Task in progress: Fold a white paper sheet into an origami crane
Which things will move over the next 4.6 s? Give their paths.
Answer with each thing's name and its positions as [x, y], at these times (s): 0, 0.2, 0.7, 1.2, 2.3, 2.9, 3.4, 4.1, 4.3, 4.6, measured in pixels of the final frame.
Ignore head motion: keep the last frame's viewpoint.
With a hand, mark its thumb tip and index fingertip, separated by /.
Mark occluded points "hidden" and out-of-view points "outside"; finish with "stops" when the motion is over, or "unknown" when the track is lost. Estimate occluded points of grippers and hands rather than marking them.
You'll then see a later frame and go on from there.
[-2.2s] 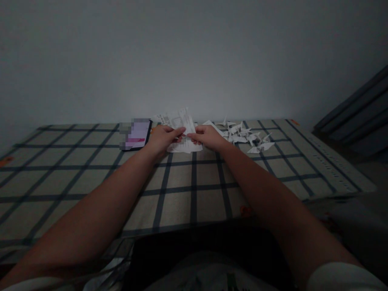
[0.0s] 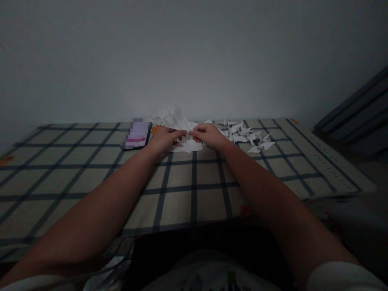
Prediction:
white printed origami paper sheet: [173, 118] [172, 119] [170, 119] [169, 118] [177, 115] [178, 115] [184, 123] [185, 123] [185, 128] [187, 130]
left hand: [187, 133]/[185, 137] [189, 133]/[186, 137] [189, 133]/[185, 137] [186, 129]/[181, 133] [164, 110]/[164, 121] [156, 104]/[161, 119] [179, 119]/[177, 127] [173, 113]/[182, 122] [180, 124]/[185, 123] [182, 130]/[184, 126]
right hand: [188, 132]/[193, 138] [188, 133]/[193, 139] [188, 134]/[193, 139] [192, 133]/[193, 138] [190, 129]/[197, 134] [192, 128]/[198, 133] [194, 117]/[195, 130] [193, 123]/[201, 127] [191, 126]/[199, 130] [198, 117]/[205, 123]

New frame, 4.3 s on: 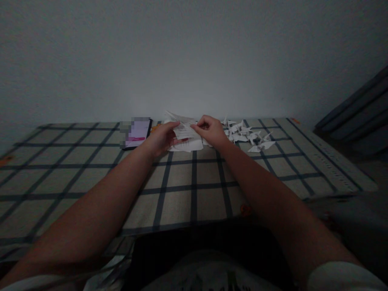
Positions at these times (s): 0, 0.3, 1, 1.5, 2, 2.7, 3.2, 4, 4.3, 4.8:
white printed origami paper sheet: [185, 128] [187, 129] [185, 129] [184, 123] [189, 117] [187, 117] [186, 117] [186, 120] [187, 122] [186, 125]
left hand: [180, 123]/[185, 122] [181, 130]/[184, 126] [176, 133]/[181, 127] [176, 129]/[176, 127] [179, 127]/[180, 119] [186, 126]/[183, 127] [187, 128]/[183, 130] [188, 130]/[185, 132] [187, 133]/[184, 137] [189, 135]/[187, 136]
right hand: [191, 126]/[199, 129] [197, 116]/[204, 122] [197, 126]/[196, 111] [196, 117]/[203, 122] [202, 116]/[209, 119] [194, 121]/[196, 120] [190, 125]/[191, 128] [189, 130]/[189, 131] [190, 133]/[190, 135] [189, 134]/[189, 138]

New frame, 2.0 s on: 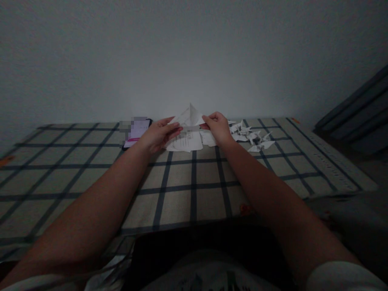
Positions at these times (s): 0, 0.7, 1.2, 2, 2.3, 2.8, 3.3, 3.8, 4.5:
white printed origami paper sheet: [189, 117] [187, 117] [185, 117] [185, 120] [186, 122] [186, 125] [187, 128] [185, 128] [188, 132]
left hand: [179, 126]/[180, 119] [185, 126]/[183, 127] [187, 128]/[183, 130] [187, 130]/[184, 132] [187, 133]/[184, 137] [188, 135]/[186, 136] [190, 135]/[188, 135] [190, 133]/[188, 132] [189, 131]/[185, 130]
right hand: [202, 116]/[209, 118] [193, 121]/[196, 120] [189, 125]/[190, 128] [188, 130]/[188, 131] [190, 133]/[189, 135] [189, 134]/[189, 138] [192, 137]/[192, 138] [190, 125]/[192, 124] [193, 125]/[194, 113]

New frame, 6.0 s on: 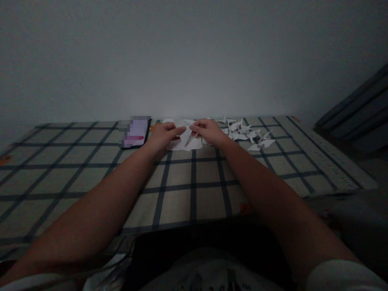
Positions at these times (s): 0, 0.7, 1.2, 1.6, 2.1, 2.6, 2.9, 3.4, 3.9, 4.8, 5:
white printed origami paper sheet: [187, 133] [184, 130] [183, 128] [188, 132] [189, 135] [188, 130] [186, 124] [187, 122] [186, 127] stops
left hand: [187, 129]/[181, 133] [188, 131]/[185, 134] [183, 122]/[181, 129] [188, 130]/[186, 136] [190, 137]/[181, 143] [189, 132]/[184, 138] [190, 132]/[186, 134] [191, 136]/[189, 131] [186, 128]/[184, 127] [188, 126]/[188, 124] [189, 127]/[189, 125]

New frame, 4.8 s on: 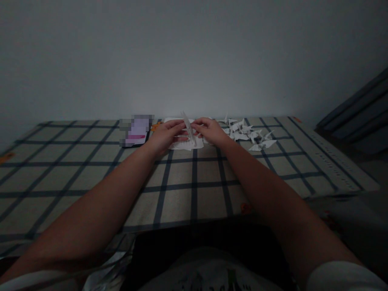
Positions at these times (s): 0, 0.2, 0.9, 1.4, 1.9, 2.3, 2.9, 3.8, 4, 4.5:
white printed origami paper sheet: [189, 129] [188, 129] [189, 127] [187, 122] [185, 121] [183, 120] [186, 115] [181, 119] stops
left hand: [189, 125]/[189, 124] [190, 126]/[190, 125] [183, 123]/[183, 124] [176, 116]/[176, 120] [179, 122]/[178, 118] [175, 121]/[173, 119] [184, 122]/[184, 115] [184, 122]/[178, 117] stops
right hand: [190, 126]/[191, 127] [189, 126]/[190, 127] [199, 121]/[201, 128] [200, 118]/[200, 122] [198, 121]/[197, 112] [197, 128]/[190, 121] [194, 117]/[196, 122] [189, 128]/[189, 126] [192, 121]/[193, 121] [193, 117]/[200, 121]

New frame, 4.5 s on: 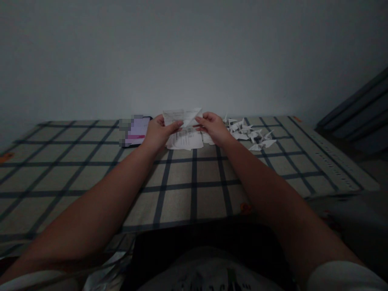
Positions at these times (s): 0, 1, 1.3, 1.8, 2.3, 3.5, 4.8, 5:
white printed origami paper sheet: [183, 118] [188, 128] [189, 135] [190, 137] [187, 127] [191, 133] [188, 137] [188, 137]
left hand: [184, 123]/[179, 119] [187, 127]/[185, 126] [192, 135]/[190, 133] [193, 135]/[188, 136] [186, 126]/[180, 134] [191, 134]/[183, 140] [189, 128]/[183, 136] [189, 129]/[185, 135]
right hand: [192, 117]/[200, 120] [195, 120]/[193, 120] [193, 121]/[193, 125] [192, 121]/[193, 122] [188, 125]/[193, 130] [194, 115]/[196, 122] [190, 122]/[195, 128] [189, 122]/[195, 128]

